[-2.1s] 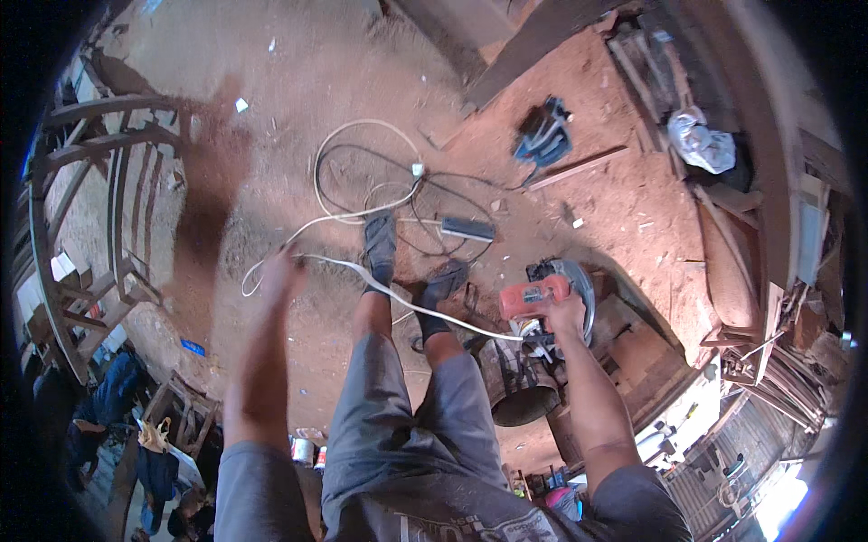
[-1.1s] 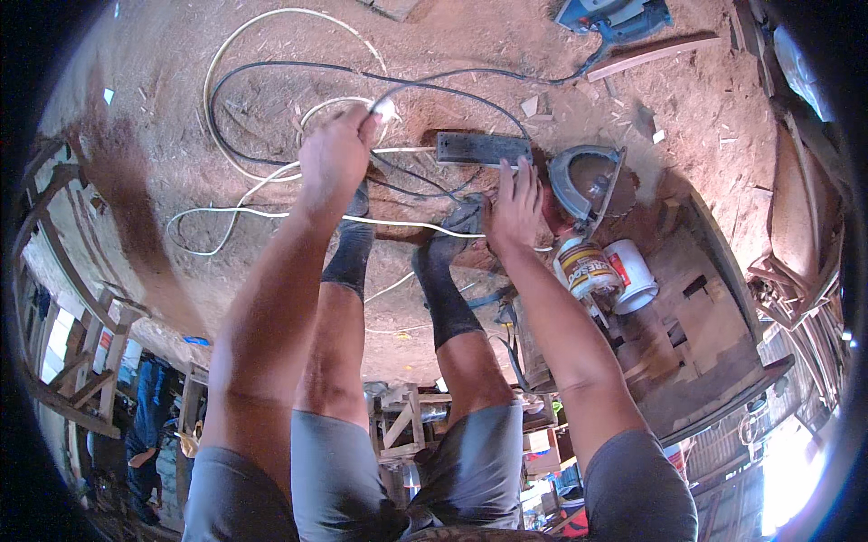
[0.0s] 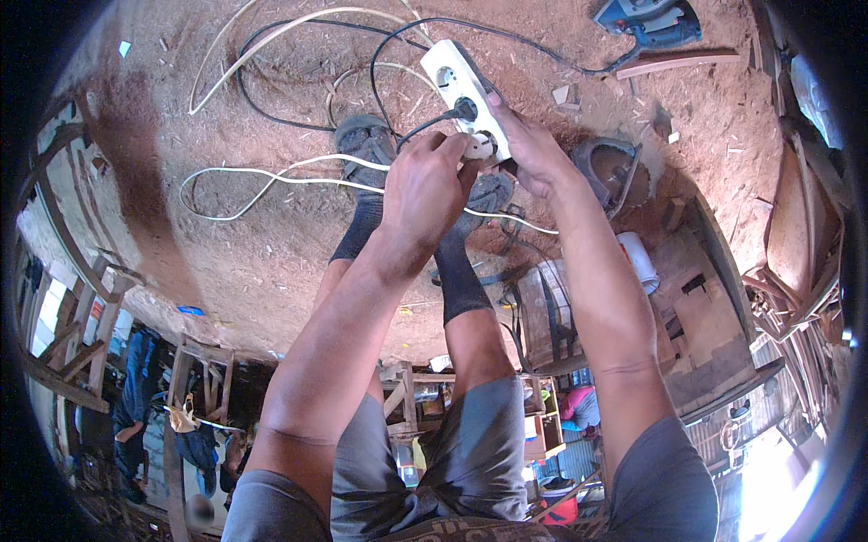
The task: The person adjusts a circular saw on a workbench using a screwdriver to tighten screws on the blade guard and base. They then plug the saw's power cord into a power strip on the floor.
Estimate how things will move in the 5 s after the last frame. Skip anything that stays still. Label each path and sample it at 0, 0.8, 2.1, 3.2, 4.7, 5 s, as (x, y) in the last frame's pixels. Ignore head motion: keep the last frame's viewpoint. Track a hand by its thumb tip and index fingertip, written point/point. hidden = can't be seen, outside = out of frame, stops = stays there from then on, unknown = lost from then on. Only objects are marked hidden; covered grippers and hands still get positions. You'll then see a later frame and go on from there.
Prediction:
red and grey circular saw: (606, 176) (606, 176) (603, 178) (635, 191) (604, 163) (605, 162)
white power strip: (465, 102) (458, 99) (468, 84) (468, 84) (457, 92) (452, 68)
white power cord with plug: (292, 179) (335, 176) (339, 185) (339, 185) (351, 175) (361, 174)
left hand: (474, 167)/(466, 145) (483, 176)/(466, 160) (297, 304)/(296, 306) (571, 268)/(565, 228) (485, 125)/(466, 122) (483, 85)/(458, 93)
right hand: (490, 96)/(470, 117) (483, 107)/(477, 126) (552, 177)/(562, 177) (571, 178)/(582, 171) (559, 151)/(566, 148) (565, 150)/(570, 147)

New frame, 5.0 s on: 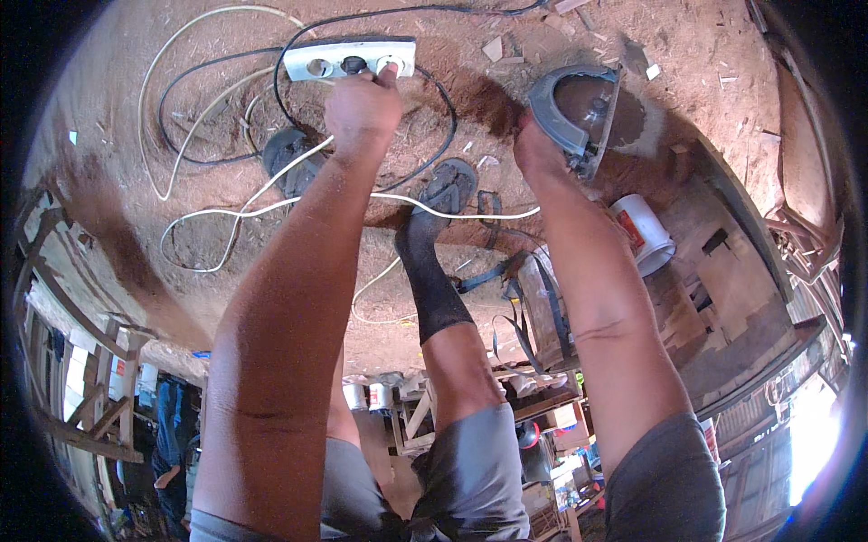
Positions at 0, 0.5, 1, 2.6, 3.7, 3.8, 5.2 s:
white power strip: (350, 61) (345, 61) (342, 63) (348, 39) (366, 38) (377, 53) (325, 112)
white power cord with plug: (271, 207) (385, 197) (376, 197) (374, 189) (379, 187) (380, 187) (332, 188)
left hand: (391, 67)/(373, 85) (392, 66)/(369, 78) (377, 86)/(373, 75) (376, 35)/(369, 41) (401, 56)/(378, 56) (401, 68)/(379, 67) (281, 136)/(280, 131)
right hand: (527, 115)/(534, 111) (526, 119)/(532, 111) (510, 135)/(528, 126) (513, 152)/(523, 132) (513, 115)/(525, 107) (514, 115)/(525, 107) (520, 122)/(533, 114)

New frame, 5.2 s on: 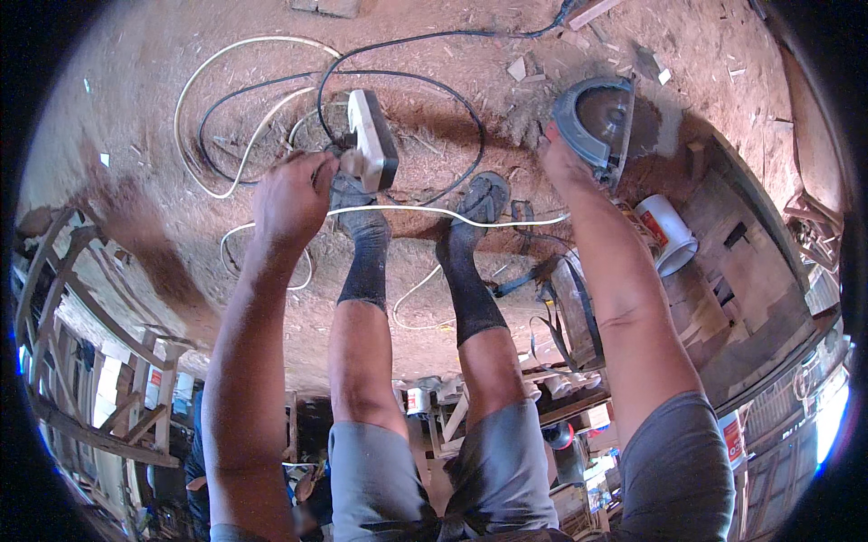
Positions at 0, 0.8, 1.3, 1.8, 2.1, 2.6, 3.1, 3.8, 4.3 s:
red and grey circular saw: (593, 127) (593, 123) (592, 125) (594, 120) (615, 123) (628, 118) (624, 118) stops
white power strip: (370, 140) (351, 58) (394, 55) (453, 66) (381, 91) (391, 58) (386, 59) (386, 58) (376, 49)
white power cord with plug: (380, 207) (348, 211) (369, 209) (394, 209) (368, 198) (384, 180) (373, 189) (378, 186) (391, 179)
left hand: (332, 162)/(328, 157) (287, 75)/(293, 60) (362, 42)/(360, 41) (447, 74)/(446, 72) (439, 57)/(431, 55) (451, 41)/(441, 28) (416, 57)/(420, 40) (427, 35)/(425, 21) (419, 31)/(413, 15)
right hand: (544, 134)/(555, 126) (541, 134)/(552, 121) (537, 137)/(545, 126) (548, 133)/(554, 127) (563, 148)/(568, 137) (581, 139)/(585, 128) (583, 135)/(587, 130) (581, 141)/(586, 132) (580, 129)/(578, 129)

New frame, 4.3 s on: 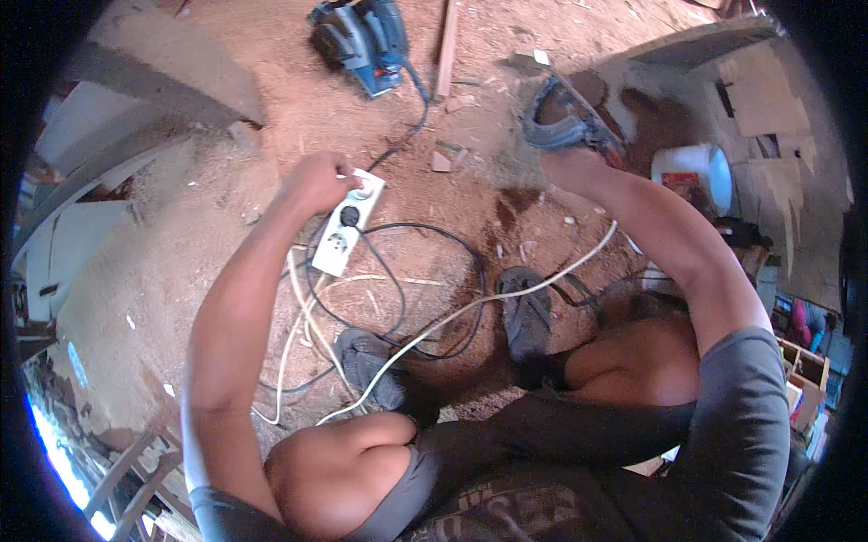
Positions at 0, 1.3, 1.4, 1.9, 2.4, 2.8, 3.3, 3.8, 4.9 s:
white power strip: (347, 224) (364, 228) stops
white power cord with plug: (427, 331) (420, 297) (441, 334) (310, 309) (259, 326) (247, 324) (358, 282) (343, 290) (312, 283)
left hand: (355, 184)/(345, 175) (340, 337)/(340, 336) (361, 383)/(361, 383) (99, 380)/(111, 395) (51, 395)/(54, 400) (82, 378)/(89, 405) (221, 233)/(207, 212) (529, 300)/(521, 260) (499, 253)/(496, 253)
right hand: (552, 167)/(555, 170) (549, 161)/(550, 159) (550, 162)/(550, 159) (540, 160)/(544, 157) (556, 160)/(552, 156) (553, 161)/(551, 154) (541, 162)/(540, 160) stops

